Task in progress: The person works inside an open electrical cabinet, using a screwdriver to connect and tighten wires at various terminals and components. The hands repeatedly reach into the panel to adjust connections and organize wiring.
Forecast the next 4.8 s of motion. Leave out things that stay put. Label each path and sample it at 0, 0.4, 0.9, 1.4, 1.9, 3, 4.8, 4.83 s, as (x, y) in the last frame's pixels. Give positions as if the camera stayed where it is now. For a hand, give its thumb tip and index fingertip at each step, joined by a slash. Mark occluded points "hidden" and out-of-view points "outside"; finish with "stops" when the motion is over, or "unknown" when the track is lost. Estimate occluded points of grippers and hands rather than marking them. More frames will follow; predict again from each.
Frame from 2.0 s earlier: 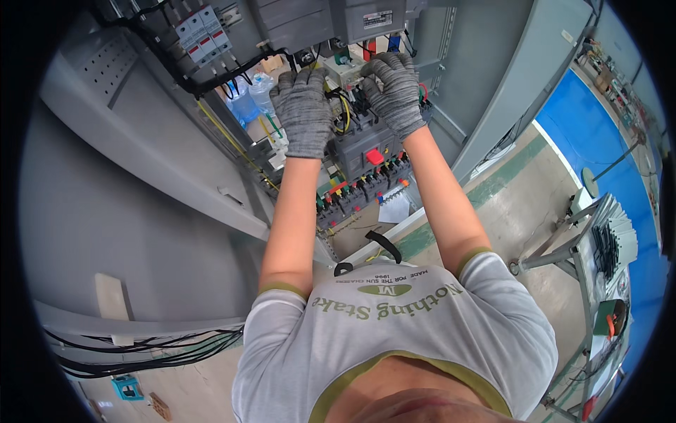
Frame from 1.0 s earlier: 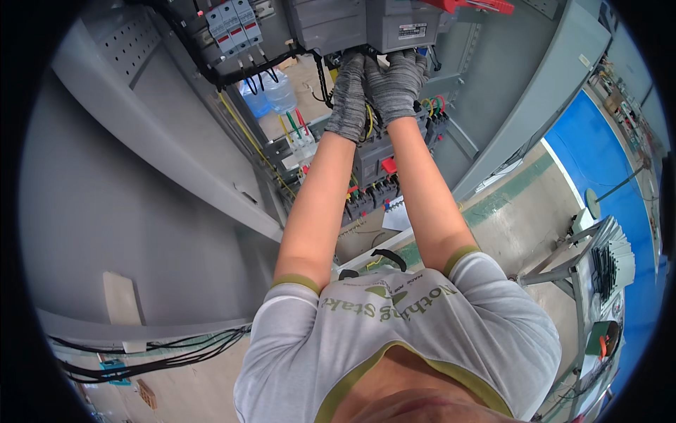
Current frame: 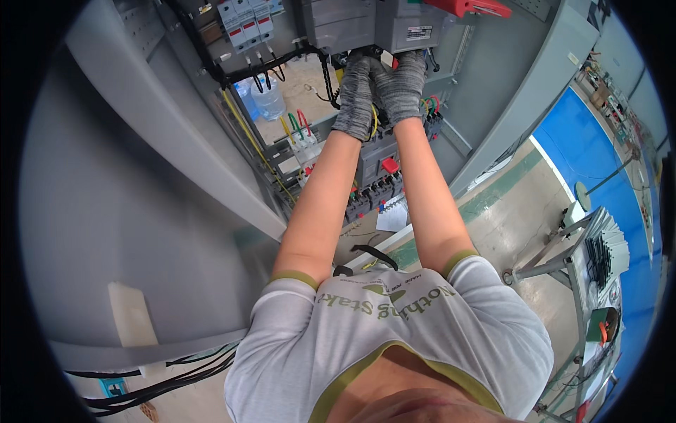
right hand: (374, 59)/(396, 45) (375, 56)/(395, 45) (393, 69)/(397, 51) (394, 70)/(395, 50) (395, 69)/(399, 54) (373, 55)/(393, 42) (394, 60)/(403, 53) (388, 59)/(398, 51)

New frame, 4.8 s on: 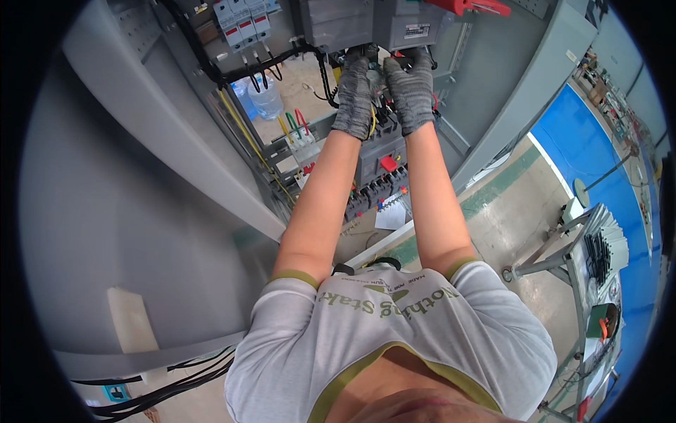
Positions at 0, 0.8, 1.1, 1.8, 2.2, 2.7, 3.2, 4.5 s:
right hand: (386, 57)/(395, 49) (367, 49)/(378, 43) (367, 47)/(379, 40) (361, 45)/(377, 36) (363, 45)/(376, 36) (360, 41)/(375, 33) (362, 41)/(375, 34) (381, 47)/(380, 41)

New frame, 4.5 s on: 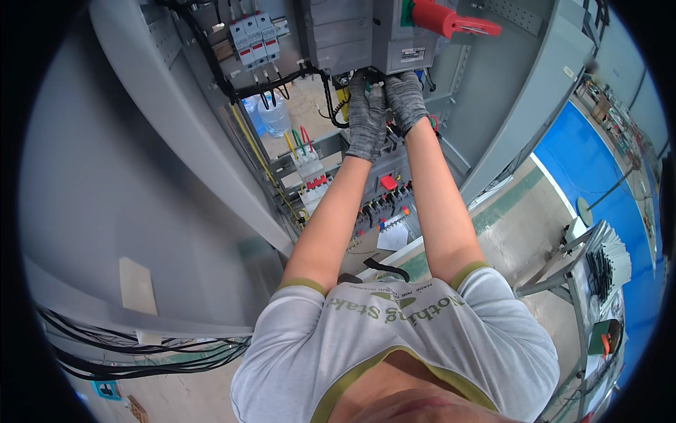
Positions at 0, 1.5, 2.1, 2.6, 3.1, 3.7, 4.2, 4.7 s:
right hand: (383, 70)/(383, 64) (385, 72)/(385, 69) (384, 77)/(382, 69) (381, 79)/(381, 69) (381, 75)/(384, 70) (385, 74)/(384, 69) (381, 75)/(383, 69) (401, 89)/(400, 88)

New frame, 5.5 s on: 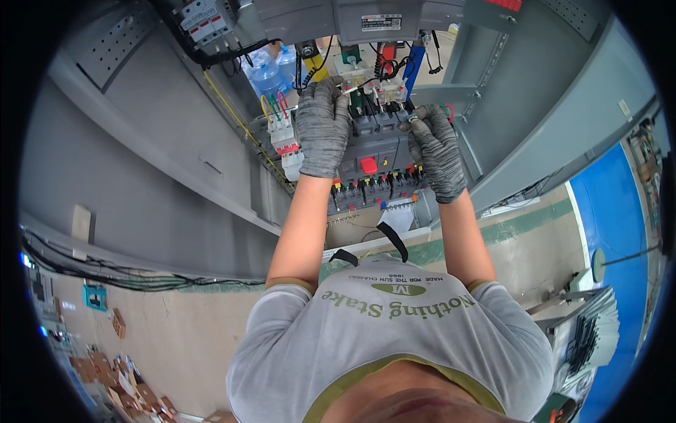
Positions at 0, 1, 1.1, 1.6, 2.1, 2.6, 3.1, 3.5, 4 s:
black wire with white sleeve: (364, 84) (364, 63) (363, 63) (361, 58) hidden hidden hidden (367, 50) hidden
left hand: (343, 97)/(337, 84) (356, 51)/(341, 43) (358, 50)/(344, 40) (358, 48)/(323, 19) (345, 43)/(318, 21) (346, 42)/(337, 32) (345, 41)/(333, 29) (343, 41)/(335, 32) (347, 45)/(341, 35)
right hand: (416, 121)/(415, 118) (374, 62)/(372, 52) (374, 64)/(372, 55) (373, 40)/(372, 44) (371, 51)/(371, 39) (375, 46)/(386, 35) (378, 49)/(385, 39) (377, 58)/(382, 54) (363, 42)/(372, 35)

